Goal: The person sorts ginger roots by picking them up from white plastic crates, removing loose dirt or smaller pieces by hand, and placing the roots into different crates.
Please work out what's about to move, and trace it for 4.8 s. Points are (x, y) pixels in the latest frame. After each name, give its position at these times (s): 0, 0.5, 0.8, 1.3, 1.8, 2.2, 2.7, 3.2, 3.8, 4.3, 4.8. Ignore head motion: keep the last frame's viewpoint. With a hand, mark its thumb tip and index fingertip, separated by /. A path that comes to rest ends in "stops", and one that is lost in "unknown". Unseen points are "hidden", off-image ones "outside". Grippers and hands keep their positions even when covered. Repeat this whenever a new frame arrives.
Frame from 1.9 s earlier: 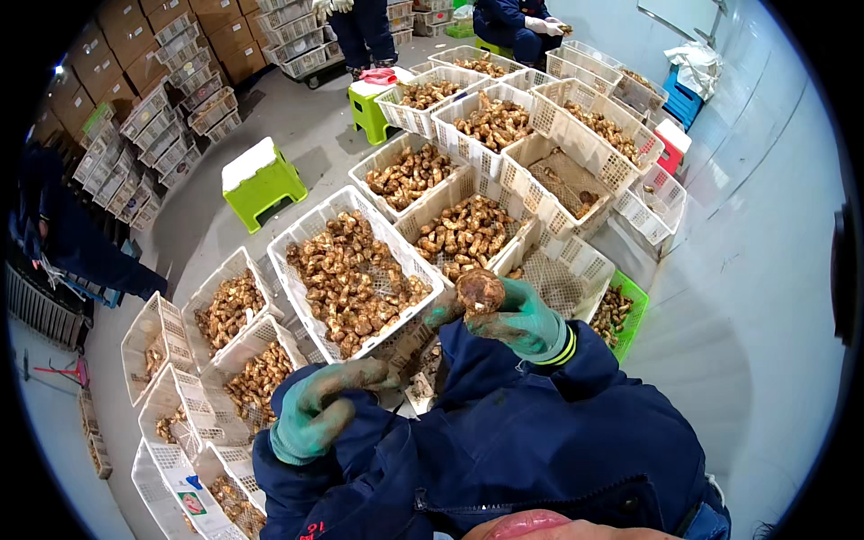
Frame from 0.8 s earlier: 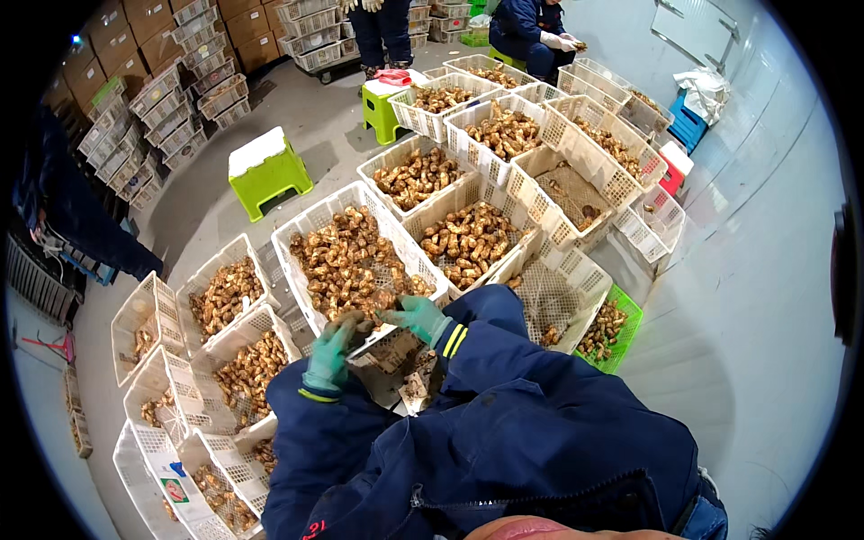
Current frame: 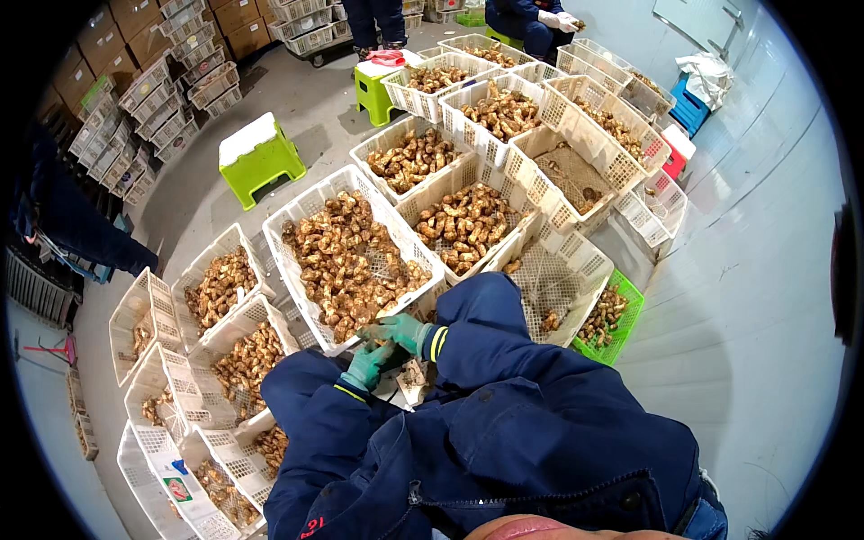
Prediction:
brown round-capped root: (377, 337) (385, 343) (382, 342) (385, 336) (385, 336) (382, 335) (381, 320) (368, 331) (361, 332) (506, 161) hidden
left hand: (389, 348)/(390, 337) (398, 351)/(381, 348) (396, 349)/(385, 346) (388, 345)/(382, 329) (396, 345)/(387, 329) (388, 339)/(393, 336) (370, 335)/(386, 336) (366, 336)/(366, 334) (361, 340)/(363, 316) (385, 333)/(386, 313) (369, 335)/(372, 314)
right hand: (372, 341)/(367, 334) (374, 334)/(382, 329) (372, 329)/(389, 333) (387, 329)/(377, 328) (385, 321)/(384, 318) (381, 316)/(371, 323) (381, 323)/(392, 327) (378, 347)/(386, 331) (370, 341)/(376, 327) (520, 176)/(510, 176) (403, 240)/(396, 229)

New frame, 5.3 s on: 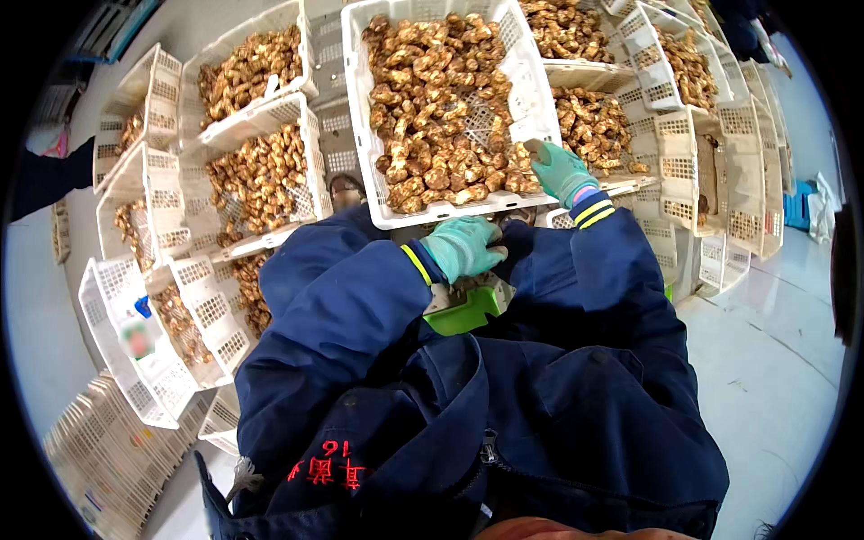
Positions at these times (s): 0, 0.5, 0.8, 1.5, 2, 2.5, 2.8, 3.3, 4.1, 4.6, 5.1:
long pale brown root: hidden hidden (440, 106) (467, 116) (441, 119) (446, 136) (462, 130) hidden hidden hidden hidden
pale stubby root: hidden hidden hidden hidden hidden hidden hidden hidden (473, 141) (447, 120) (386, 107)
left hand: (506, 253)/(496, 242) (499, 244)/(486, 235) (497, 245)/(486, 234) (453, 147)/(465, 138) (439, 131)/(440, 95) (421, 127)/(419, 119) (378, 109)/(407, 109) (366, 99)/(385, 89) (445, 135)/(463, 138) (438, 134)/(443, 128) (393, 106)/(409, 78)
right hand: (530, 158)/(528, 145) (456, 110)/(475, 101) (428, 117)/(439, 102) (479, 132)/(479, 96) (482, 133)/(466, 136) (446, 159)/(457, 125) (489, 140)/(473, 134) (614, 173)/(622, 169) (492, 134)/(477, 111) (503, 136)/(502, 120) (459, 184)/(467, 165)

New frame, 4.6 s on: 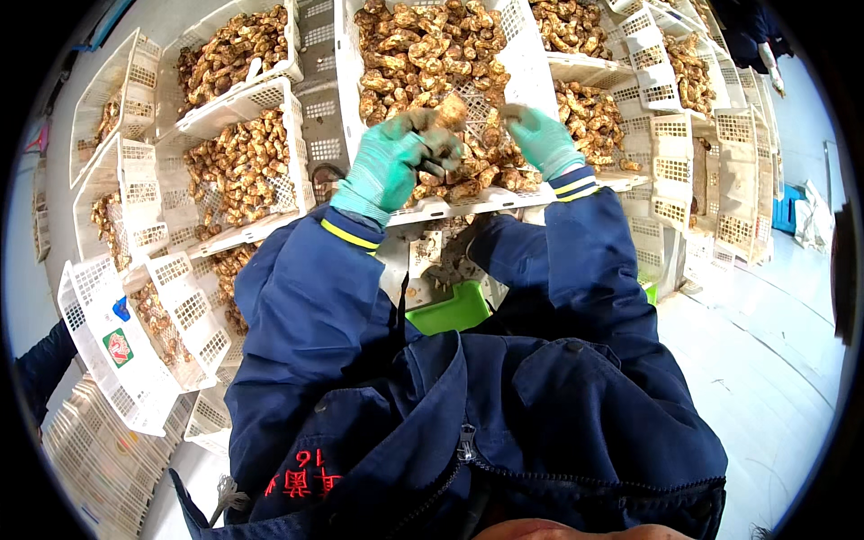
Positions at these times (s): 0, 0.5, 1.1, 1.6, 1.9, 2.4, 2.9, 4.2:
pale stubby root: (447, 116) (385, 103) (430, 138) (311, 137) (316, 135) (403, 149) (339, 147) (381, 147)
thick brown-capped root: hidden hidden (483, 129) (303, 74) (312, 80) (422, 131) (356, 127) (401, 127)
mottled brown root: hidden hidden hidden hidden hidden (467, 99) (316, 76) (371, 83)
left hand: (438, 132)/(441, 124) (394, 103)/(410, 70) (451, 152)/(459, 130) (264, 117)/(319, 68) (282, 91)/(328, 47) (398, 104)/(426, 90) (341, 107)/(372, 83) (380, 103)/(401, 84)
right hand: (501, 133)/(500, 115) (450, 179)/(458, 159) (501, 132)/(485, 104) (435, 126)/(438, 105) (428, 131)/(432, 114) (481, 86)/(455, 65) (463, 97)/(459, 88) (517, 86)/(489, 55)

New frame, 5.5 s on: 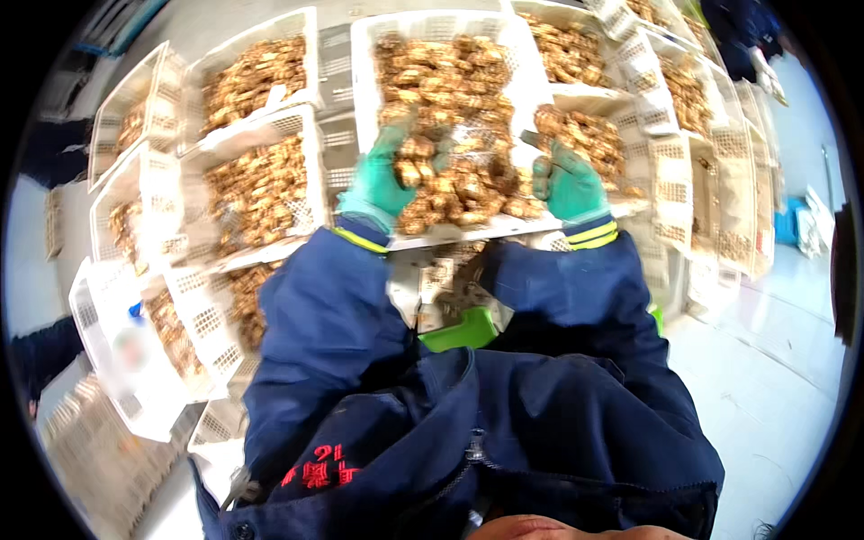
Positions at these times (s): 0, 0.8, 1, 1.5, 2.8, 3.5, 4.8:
long slender brown root: (551, 126) (490, 170) (478, 163) (462, 161) hidden hidden hidden
left hand: (404, 123)/(424, 113) (474, 144)/(491, 123) (472, 147)/(495, 127) (446, 134)/(448, 144) (365, 97)/(396, 100) (471, 165)/(474, 154) (480, 167)/(515, 177)
right hand: (566, 151)/(550, 148) (518, 188)/(497, 185) (512, 179)/(485, 182) (463, 180)/(475, 152) (443, 208)/(448, 182) (514, 160)/(512, 119) (519, 148)/(488, 136)

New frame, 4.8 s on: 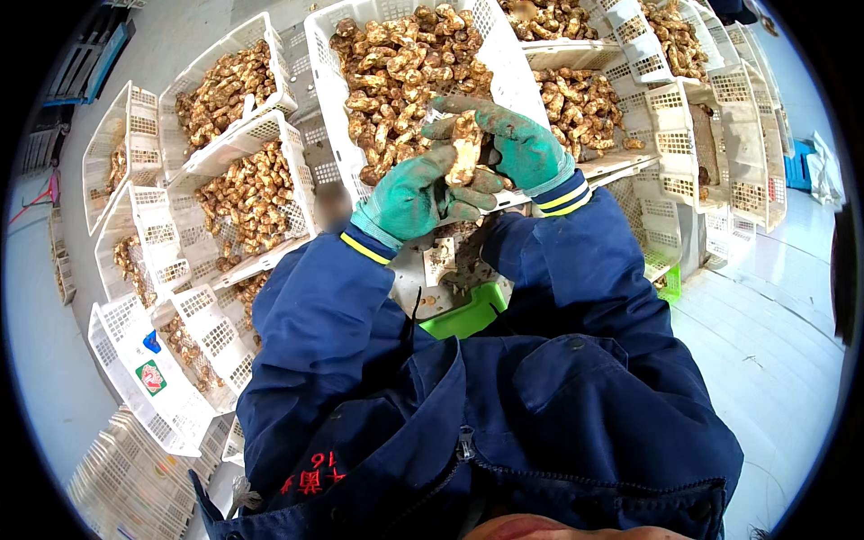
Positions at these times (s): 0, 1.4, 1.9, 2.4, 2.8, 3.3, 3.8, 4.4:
pale thick-stemmed root: (464, 148) (446, 133) (445, 117) (435, 125) (454, 108) hidden hidden hidden
knobby tan root: hidden hidden hidden hidden hidden (418, 157) (423, 132) (411, 145)
left hand: (443, 147)/(486, 151) (462, 165)/(428, 128) (414, 158)/(424, 144) (438, 193)/(446, 177) (425, 171)/(434, 163) (411, 135)/(411, 121) (408, 131)/(410, 110) (391, 133)/(399, 121)
right hand: (485, 118)/(451, 111) (466, 138)/(453, 119) (466, 128)/(461, 99) (439, 165)/(437, 150) (447, 129)/(454, 133) (422, 173)/(426, 162) (433, 159)/(423, 146) (428, 164)/(435, 137)

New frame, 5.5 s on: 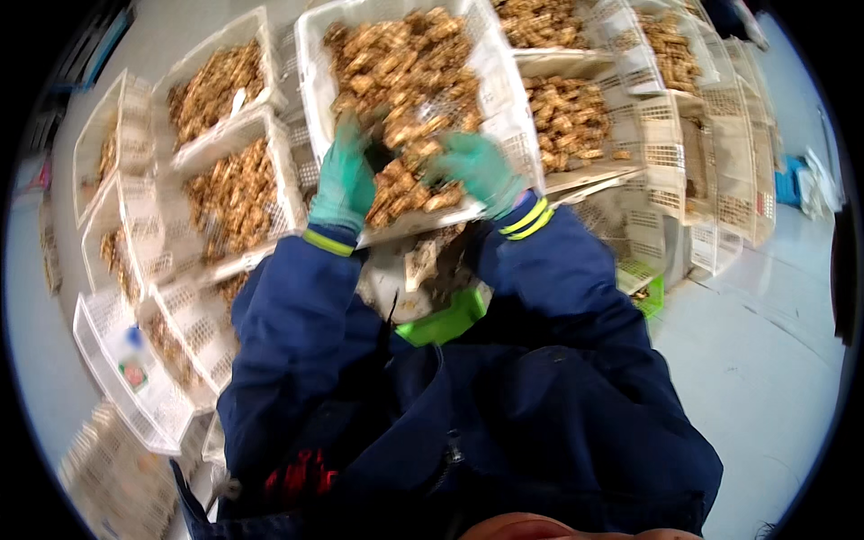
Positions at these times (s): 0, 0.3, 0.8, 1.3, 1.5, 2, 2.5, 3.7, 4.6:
knobby tan root: (416, 146) (412, 132) (278, 98) hidden hidden hidden hidden hidden hidden
small brown root: hidden hidden hidden hidden hidden hidden (451, 129) (471, 216) (428, 210)
short tan root: hidden hidden hidden hidden hidden hidden hidden (445, 118) (404, 174)
left hand: (354, 128)/(365, 107) (365, 129)/(382, 112) (236, 104)/(264, 94) (466, 184)/(458, 171) (472, 275)/(467, 265) (475, 273)/(461, 264) (433, 161)/(430, 165) (482, 248)/(501, 201) (427, 172)/(439, 166)
right hand: (437, 174)/(430, 164) (433, 164)/(429, 155) (457, 145)/(463, 127) (468, 145)/(469, 130) (471, 142)/(475, 129) (404, 133)/(392, 109) (457, 124)/(450, 118) (453, 133)/(457, 97) (443, 127)/(439, 115)

